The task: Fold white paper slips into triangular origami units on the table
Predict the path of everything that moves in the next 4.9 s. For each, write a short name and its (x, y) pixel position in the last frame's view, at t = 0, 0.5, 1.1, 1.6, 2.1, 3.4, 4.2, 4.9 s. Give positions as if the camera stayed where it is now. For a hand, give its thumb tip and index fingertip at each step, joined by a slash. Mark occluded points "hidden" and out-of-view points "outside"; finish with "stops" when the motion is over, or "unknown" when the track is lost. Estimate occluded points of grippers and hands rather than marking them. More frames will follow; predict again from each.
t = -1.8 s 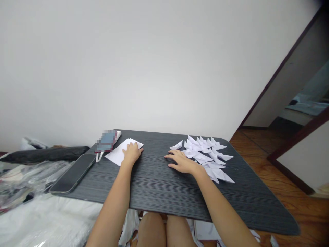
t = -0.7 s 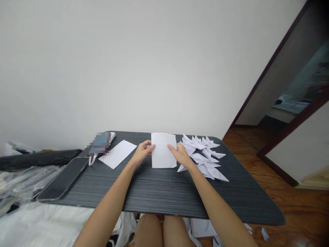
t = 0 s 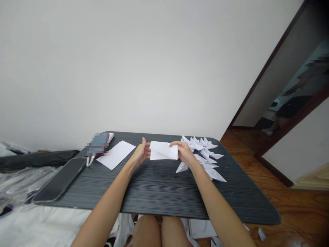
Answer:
white paper slip: (164, 151) (166, 157) (163, 159) (163, 162) (165, 161) (165, 156) (159, 152) (168, 147)
left hand: (146, 138)/(157, 145) (163, 158)/(166, 151) (162, 151)/(163, 144) (162, 152)/(163, 150) (159, 149)/(163, 148) (156, 146)/(160, 149) (150, 143)/(152, 146) (148, 145)/(152, 148)
right hand: (173, 148)/(170, 146) (171, 147)/(167, 146) (167, 148)/(166, 151) (164, 149)/(163, 152) (164, 149)/(164, 150) (168, 145)/(166, 146) (164, 152)/(164, 156) (177, 142)/(175, 144)

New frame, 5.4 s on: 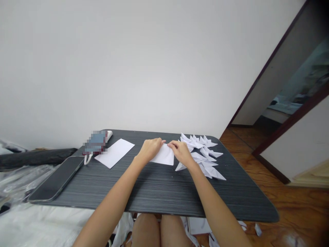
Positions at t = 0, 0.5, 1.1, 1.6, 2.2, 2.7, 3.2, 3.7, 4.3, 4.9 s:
white paper slip: (163, 155) (161, 154) (166, 144) (168, 144) (169, 145) (170, 153) (170, 151) (165, 143) (168, 140) (170, 142)
left hand: (165, 142)/(161, 146) (162, 141)/(163, 142) (163, 136)/(164, 138) (163, 139)/(166, 142) (165, 142)/(168, 142) (168, 149)/(169, 151) (166, 148)/(168, 150) (160, 139)/(160, 141) (162, 137)/(167, 134) (164, 141)/(169, 135)
right hand: (169, 144)/(167, 149) (169, 144)/(168, 148) (168, 143)/(164, 138) (174, 146)/(166, 140) (175, 146)/(166, 141) (169, 143)/(167, 144) (170, 144)/(169, 148) (174, 140)/(178, 149) (174, 137)/(171, 145) (175, 137)/(172, 145)

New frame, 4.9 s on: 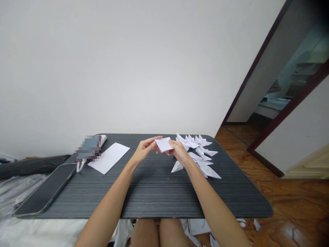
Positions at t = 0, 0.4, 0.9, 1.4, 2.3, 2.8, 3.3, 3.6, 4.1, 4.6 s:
white paper slip: (164, 144) (165, 146) (164, 144) (166, 146) (165, 149) (166, 148) (166, 151) stops
left hand: (157, 143)/(162, 137) (158, 146)/(162, 143) (157, 145)/(160, 143) (159, 145)/(162, 140) (162, 146)/(162, 148) (161, 150)/(165, 148) (161, 147)/(159, 156) (157, 142)/(160, 148) (160, 148)/(162, 150) (161, 148)/(162, 150)
right hand: (168, 139)/(166, 147) (170, 139)/(168, 146) (165, 146)/(165, 139) (168, 141)/(168, 145) (165, 147)/(167, 133) (167, 148)/(165, 147) (165, 149)/(163, 152) (166, 149)/(160, 146) (167, 152)/(160, 152) (163, 151)/(162, 151)

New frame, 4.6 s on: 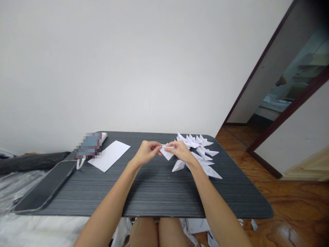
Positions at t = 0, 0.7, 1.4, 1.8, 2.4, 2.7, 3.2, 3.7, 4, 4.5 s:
white paper slip: (167, 152) (165, 149) (161, 149) (157, 154) (154, 168) (154, 167) (154, 165) (151, 164) stops
left hand: (163, 147)/(164, 149) (156, 139)/(160, 141) (160, 143)/(160, 144) (160, 143)/(158, 146) (154, 165)/(155, 163) (154, 170)/(156, 165) (153, 169)/(153, 165) (150, 167)/(152, 166) (146, 164)/(144, 169) (143, 163)/(141, 163)
right hand: (165, 150)/(164, 150) (167, 144)/(167, 149) (162, 146)/(161, 144) (161, 147)/(159, 144) (155, 163)/(153, 164) (155, 165)/(153, 166) (155, 171)/(151, 166) (155, 164)/(154, 167) (156, 162)/(156, 165) (157, 163)/(156, 161)

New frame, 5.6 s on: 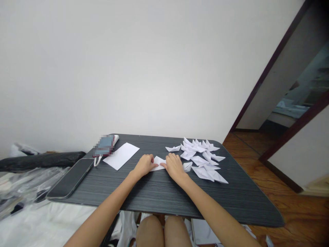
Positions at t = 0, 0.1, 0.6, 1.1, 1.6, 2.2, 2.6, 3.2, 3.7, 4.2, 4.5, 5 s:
white paper slip: (158, 164) (157, 163) (159, 158) (160, 161) (160, 161) (160, 161) (161, 161) (162, 157) (161, 161) (161, 162) (164, 153) (165, 156)
left hand: (158, 165)/(153, 162) (158, 165)/(153, 157) (155, 157)/(154, 159) (158, 162)/(155, 165) (156, 160)/(155, 161) (155, 159)/(155, 159) (158, 163)/(160, 164) (157, 161)/(161, 155) (160, 161)/(163, 156) (159, 157)/(155, 166) (149, 146)/(152, 152) (157, 157)/(160, 153)
right hand: (163, 163)/(166, 161) (161, 162)/(164, 155) (163, 158)/(164, 158) (164, 162)/(163, 163) (164, 162)/(162, 160) (164, 162)/(163, 159) (165, 161)/(163, 161) (164, 157)/(159, 157) (162, 155)/(161, 158) (163, 153)/(165, 159) (170, 147)/(170, 153) (170, 149)/(168, 152)

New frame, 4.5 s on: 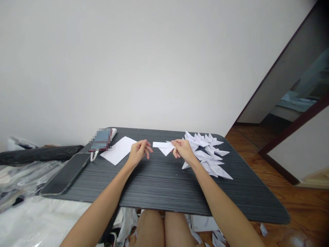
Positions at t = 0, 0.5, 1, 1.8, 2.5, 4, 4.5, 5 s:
white paper slip: (164, 148) (165, 150) (163, 146) (162, 147) (160, 141) (161, 155) (167, 145) (166, 147)
left hand: (148, 141)/(152, 146) (156, 153)/(160, 148) (156, 149)/(157, 154) (153, 148)/(153, 147) (152, 144)/(152, 141) (155, 152)/(155, 156) (168, 148)/(169, 143) (165, 146)/(168, 142)
right hand: (171, 141)/(170, 148) (171, 143)/(168, 147) (174, 140)/(170, 149) (170, 149)/(168, 146) (170, 143)/(168, 139) (169, 148)/(169, 154) (166, 144)/(167, 139) (168, 145)/(164, 141)

